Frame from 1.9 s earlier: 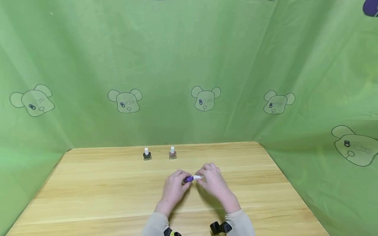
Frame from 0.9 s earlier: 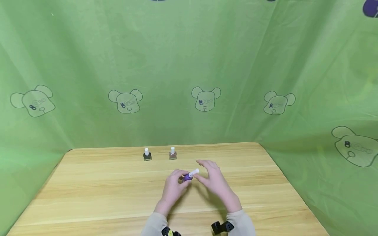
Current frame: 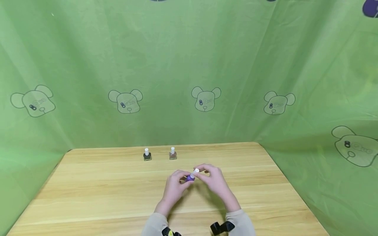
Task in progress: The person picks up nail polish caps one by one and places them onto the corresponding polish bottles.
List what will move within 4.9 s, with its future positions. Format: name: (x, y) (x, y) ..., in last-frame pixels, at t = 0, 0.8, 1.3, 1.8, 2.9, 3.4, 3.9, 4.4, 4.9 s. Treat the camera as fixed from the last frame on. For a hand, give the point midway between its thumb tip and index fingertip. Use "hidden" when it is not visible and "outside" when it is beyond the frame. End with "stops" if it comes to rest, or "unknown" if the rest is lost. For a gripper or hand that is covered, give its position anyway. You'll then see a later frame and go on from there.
right hand: (203, 171) (205, 162) (203, 166) stops

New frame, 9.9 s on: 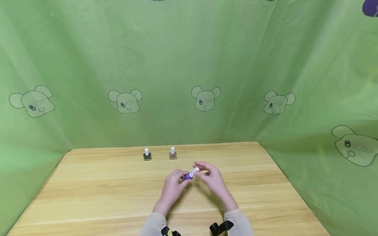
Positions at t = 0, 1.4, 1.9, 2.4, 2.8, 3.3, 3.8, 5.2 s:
purple nail polish bottle: (188, 177) (189, 177) (189, 177) (189, 178) (189, 178) (189, 177) (193, 171) (198, 155)
white nail polish cap: (194, 172) (196, 172) (195, 171) (196, 172) (196, 172) (195, 172) (198, 166) (199, 151)
left hand: (200, 175) (201, 176) (200, 176) (201, 177) (201, 177) (201, 176) (205, 170) (208, 155)
right hand: (204, 166) (205, 169) (205, 169) (205, 170) (205, 171) (205, 169) (221, 161) (265, 167)

